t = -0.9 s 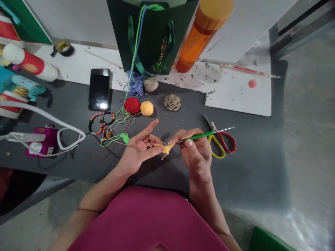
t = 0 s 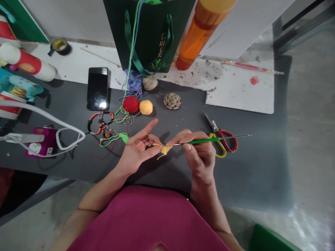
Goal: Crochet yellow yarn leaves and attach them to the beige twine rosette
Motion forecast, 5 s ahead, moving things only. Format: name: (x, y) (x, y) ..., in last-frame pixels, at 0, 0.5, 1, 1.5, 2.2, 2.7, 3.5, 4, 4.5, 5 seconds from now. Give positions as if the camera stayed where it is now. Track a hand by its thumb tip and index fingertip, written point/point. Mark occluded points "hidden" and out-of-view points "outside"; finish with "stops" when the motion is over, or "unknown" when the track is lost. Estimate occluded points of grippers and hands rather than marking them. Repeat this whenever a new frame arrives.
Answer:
green-handled crochet hook: (205, 141) (206, 141) (206, 142) (205, 145) (184, 162) (197, 154) (191, 144) (185, 158) (199, 145) (188, 143)
yellow crocheted leaf: (165, 149) (166, 149) (165, 149) (164, 147) (158, 141) (162, 145) (163, 147) (163, 145) (163, 147) (165, 149)
left hand: (164, 148)/(160, 119) (164, 147)/(160, 120) (164, 146)/(160, 120) (163, 144)/(159, 122) (163, 143)/(148, 115) (163, 145)/(159, 120) (162, 145)/(160, 122) (164, 144)/(160, 122) (163, 145)/(162, 123) (165, 150)/(163, 126)
right hand: (183, 144)/(181, 144) (183, 143)/(181, 143) (184, 144)/(181, 144) (180, 144)/(177, 144) (166, 146)/(162, 144) (173, 148)/(174, 144) (172, 144)/(171, 142) (165, 147)/(164, 145) (182, 144)/(180, 143) (175, 143)/(173, 142)

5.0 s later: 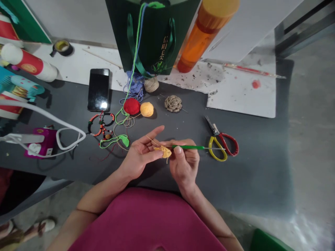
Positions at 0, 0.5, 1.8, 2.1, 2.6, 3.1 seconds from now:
green-handled crochet hook: (189, 147) (181, 166) (188, 148) (187, 153) (196, 149) (195, 142)
left hand: (166, 153)/(164, 129) (163, 147)/(156, 123) (165, 152)/(163, 128) (163, 148)/(157, 124) (163, 148)/(160, 124) (161, 149)/(163, 130)
right hand: (175, 147)/(174, 145) (163, 152)/(162, 151) (176, 146)/(175, 146) (167, 149)/(166, 146) (179, 148)/(177, 146) (185, 141)/(181, 143)

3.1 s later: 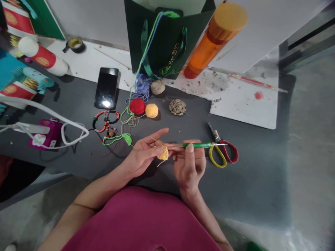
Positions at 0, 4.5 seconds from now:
green-handled crochet hook: (198, 145) (207, 156)
yellow crocheted leaf: (163, 153) (186, 161)
left hand: (165, 149)/(167, 131) (138, 151)/(163, 125)
right hand: (188, 144)/(183, 146) (202, 160)/(191, 152)

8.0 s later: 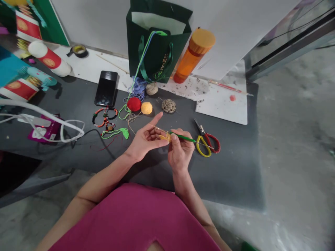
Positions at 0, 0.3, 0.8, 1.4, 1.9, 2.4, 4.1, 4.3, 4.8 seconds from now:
green-handled crochet hook: (183, 137) (182, 136) (181, 136) (179, 136) (175, 140) (185, 143) (115, 156) (134, 146) (155, 134)
yellow crocheted leaf: (166, 137) (167, 137) (168, 138) (172, 143) (168, 147) (178, 150) (104, 170) (122, 160) (143, 143)
left hand: (170, 145)/(162, 110) (170, 142)/(161, 110) (169, 137)/(162, 112) (161, 146)/(166, 132) (165, 153)/(164, 135) (157, 160)/(163, 152) (78, 175)/(86, 165) (91, 149)/(113, 129) (80, 141)/(116, 152)
right hand: (170, 133)/(171, 134) (170, 133)/(171, 134) (170, 134)/(170, 132) (175, 139)/(176, 137) (171, 144)/(173, 139) (184, 147)/(183, 141) (101, 163)/(104, 155) (120, 152)/(123, 145) (143, 135)/(143, 133)

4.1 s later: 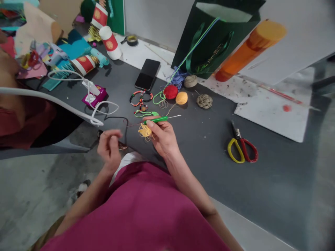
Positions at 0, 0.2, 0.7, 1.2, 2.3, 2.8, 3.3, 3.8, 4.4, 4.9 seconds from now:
green-handled crochet hook: (157, 120) (180, 114) (195, 115) (197, 118) (191, 119) (190, 126) (193, 124) (202, 121) (244, 111) (246, 113)
yellow crocheted leaf: (145, 130) (164, 124) (179, 121) (180, 119) (176, 122) (175, 121) (181, 122) (186, 123) (214, 115) (208, 118)
left hand: (115, 135)/(120, 132) (139, 109)/(156, 101) (134, 99)/(156, 119) (179, 114)/(180, 98) (178, 121)/(175, 100) (182, 122)/(171, 98) (183, 121)/(176, 101) (185, 125)/(180, 99) (213, 115)/(216, 87) (209, 115)/(209, 92)
right hand: (147, 121)/(146, 119) (167, 115)/(166, 112) (184, 112)/(181, 112) (182, 114)/(183, 114) (179, 117)/(179, 116) (178, 119)/(178, 118) (182, 119)/(182, 118) (194, 119)/(192, 119) (233, 108)/(224, 110) (237, 111)/(226, 115)

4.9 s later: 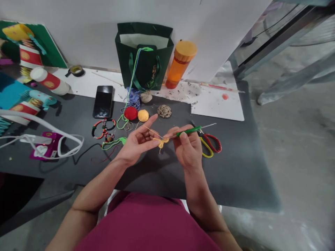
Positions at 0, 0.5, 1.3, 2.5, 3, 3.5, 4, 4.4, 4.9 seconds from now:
green-handled crochet hook: (189, 131) (194, 134) (197, 138) (195, 141) (194, 142) (193, 137) (194, 136) (194, 139) (195, 144)
right hand: (181, 132)/(177, 133) (183, 136)/(179, 136) (181, 139)/(180, 138) (177, 140)/(174, 139) (177, 140)/(173, 138) (179, 135)/(178, 136) (180, 137)/(177, 137) (179, 139)/(176, 138) (177, 142)/(174, 141)

